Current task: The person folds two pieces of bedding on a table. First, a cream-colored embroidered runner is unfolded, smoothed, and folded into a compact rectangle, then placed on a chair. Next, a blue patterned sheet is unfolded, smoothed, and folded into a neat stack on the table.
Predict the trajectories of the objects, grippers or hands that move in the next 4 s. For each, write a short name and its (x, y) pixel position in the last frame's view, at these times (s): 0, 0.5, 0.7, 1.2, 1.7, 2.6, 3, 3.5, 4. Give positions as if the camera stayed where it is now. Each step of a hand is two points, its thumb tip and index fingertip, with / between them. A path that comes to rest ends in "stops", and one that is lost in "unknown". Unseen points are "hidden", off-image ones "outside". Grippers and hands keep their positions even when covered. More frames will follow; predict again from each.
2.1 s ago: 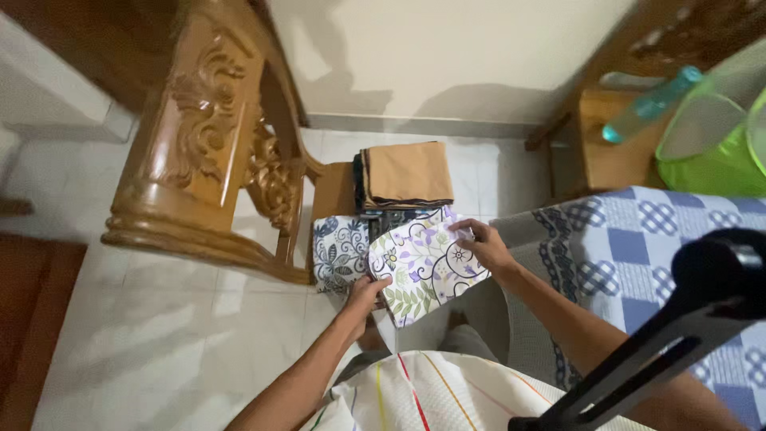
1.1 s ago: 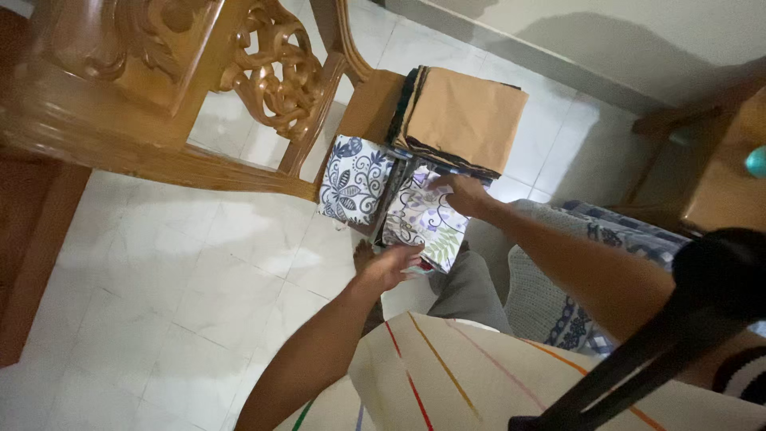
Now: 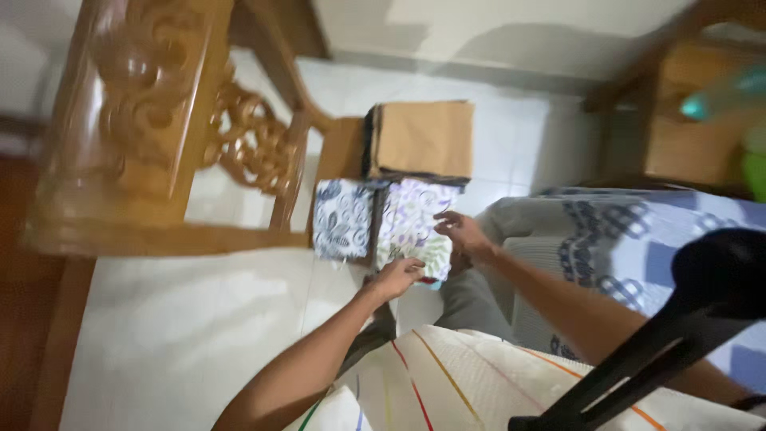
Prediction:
left hand: (426, 272)/(426, 263) (505, 258)/(516, 267) (563, 296)/(571, 305) outside outside outside outside outside outside
right hand: (437, 228)/(435, 218) (636, 326)/(596, 301) outside/(659, 390) outside outside outside outside outside outside

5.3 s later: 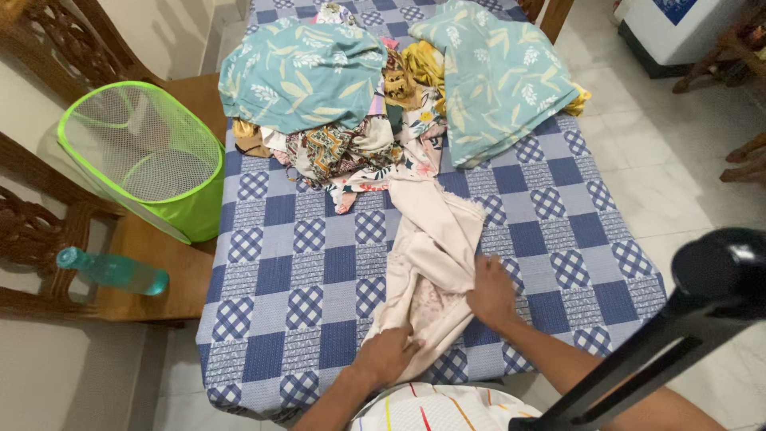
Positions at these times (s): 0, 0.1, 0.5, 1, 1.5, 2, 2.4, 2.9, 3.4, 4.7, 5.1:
cream embroidered runner: (431, 273) (431, 276) (430, 283) (434, 281) (434, 315) (426, 326) (428, 327) (415, 298) (416, 278) stops
left hand: (417, 346)/(409, 334) (405, 331)/(406, 308) (400, 309)/(398, 299) (313, 290)/(308, 288) (303, 347)/(281, 339) (341, 257)/(330, 232) (354, 247)/(345, 230) (281, 219)/(275, 215) (273, 202)/(271, 198) (291, 343)/(281, 343) (251, 382)/(238, 384)
right hand: (470, 292)/(476, 265) (442, 295)/(440, 254) (439, 294)/(427, 251) (561, 279)/(587, 270) (566, 317)/(604, 313) (518, 265)/(548, 245) (524, 247)/(537, 241) (550, 193)/(560, 190) (547, 162)/(554, 162) (573, 320)/(607, 324) (583, 333)/(604, 330)

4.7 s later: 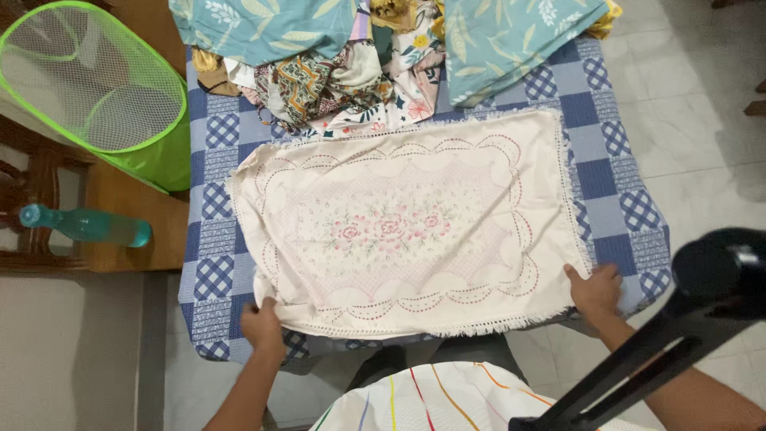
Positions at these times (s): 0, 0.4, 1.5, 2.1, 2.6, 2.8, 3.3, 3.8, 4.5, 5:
cream embroidered runner: (399, 229) (398, 229) (418, 223) stops
left hand: (274, 301)/(264, 301) (237, 339)/(224, 341) (408, 284)/(399, 253) (318, 279)/(295, 258) (399, 257)/(385, 230) (413, 246)/(405, 216) (402, 234)/(387, 206) (367, 219)/(348, 193) (361, 206)/(341, 182) (422, 197)/(413, 171)
right hand: (565, 269)/(600, 272) (575, 282)/(595, 278) (409, 293)/(406, 262) (530, 251)/(553, 225) (436, 260)/(440, 229) (409, 255)/(414, 223) (430, 237)/(437, 206) (486, 207)/(501, 179) (497, 194)/(516, 168) (422, 200)/(424, 171)

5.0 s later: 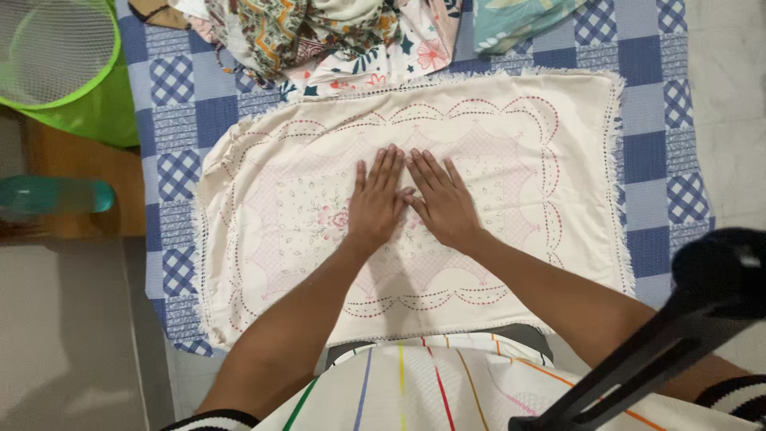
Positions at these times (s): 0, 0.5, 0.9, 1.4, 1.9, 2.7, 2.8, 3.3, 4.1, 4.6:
cream embroidered runner: (405, 211) (405, 211) (405, 211) (405, 211) (405, 211) (379, 218) (380, 228) (353, 235) (364, 236) (354, 230)
left hand: (408, 189)/(399, 153) (345, 158)/(329, 123) (318, 152)/(303, 119) (256, 139)/(231, 114) (253, 154)/(225, 124) (350, 285)/(326, 256) (362, 289)/(341, 258) (429, 284)/(428, 292) (427, 309)/(418, 293) (400, 320)/(398, 316)
right hand: (408, 196)/(413, 158) (461, 151)/(475, 112) (520, 113)/(543, 80) (538, 103)/(564, 70) (564, 158)/(599, 130) (580, 289)/(585, 284) (577, 295)/(584, 284) (421, 303)/(434, 270) (555, 137)/(548, 100) (482, 89)/(477, 79)

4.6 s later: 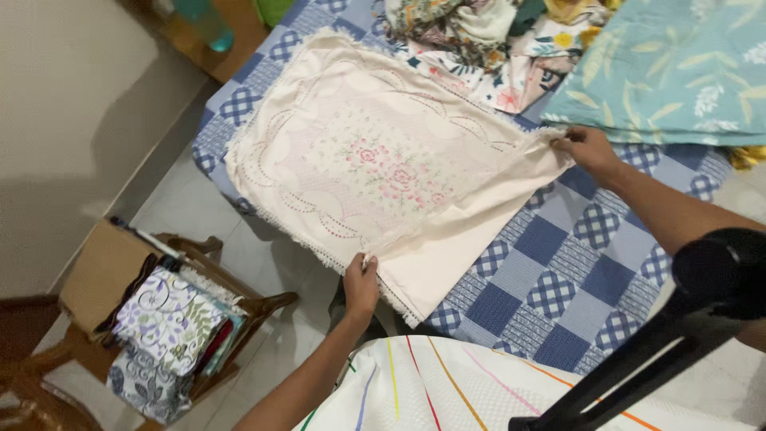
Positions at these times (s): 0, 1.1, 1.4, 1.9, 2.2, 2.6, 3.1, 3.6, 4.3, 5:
cream embroidered runner: (389, 180) (377, 167) (378, 166) (375, 162) (375, 155) (366, 150) (361, 141) (355, 145) (350, 141) (350, 137)
left hand: (374, 259)/(373, 260) (327, 245)/(320, 252) (332, 255)/(325, 257) (316, 237)/(315, 237) (313, 234)/(310, 232) (293, 226)/(289, 226) (277, 200)/(271, 203) (253, 198)/(249, 203) (242, 189)/(240, 193) (212, 176)/(209, 180)
right hand: (555, 145)/(555, 139) (474, 107)/(483, 93) (503, 116)/(512, 109) (464, 90)/(468, 79) (436, 93)/(444, 83) (411, 54)/(421, 50) (381, 51)/(390, 36) (366, 43)/(374, 36) (352, 27)/(358, 18) (340, 23)/(345, 16)

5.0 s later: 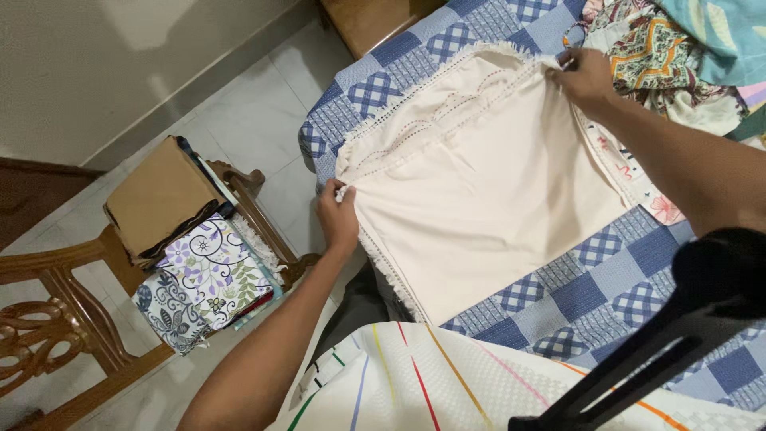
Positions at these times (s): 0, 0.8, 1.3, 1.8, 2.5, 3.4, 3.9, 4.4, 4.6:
cream embroidered runner: (479, 183) (467, 174) (468, 171) (487, 199) stops
left hand: (351, 189)/(345, 190) (321, 164)/(324, 170) (323, 158)/(317, 160) (423, 203)/(431, 165) (454, 203)/(440, 158) (574, 145)/(588, 113) (550, 186)/(578, 158) (508, 220)/(541, 200) (472, 231)/(506, 218)
right hand: (549, 76)/(556, 70) (531, 43)/(538, 40) (521, 42)/(527, 29) (466, 163)/(481, 131) (581, 170)/(608, 142) (606, 216)/(641, 203) (593, 206)/(631, 196) (532, 245)/(568, 226) (504, 290)/(534, 266)

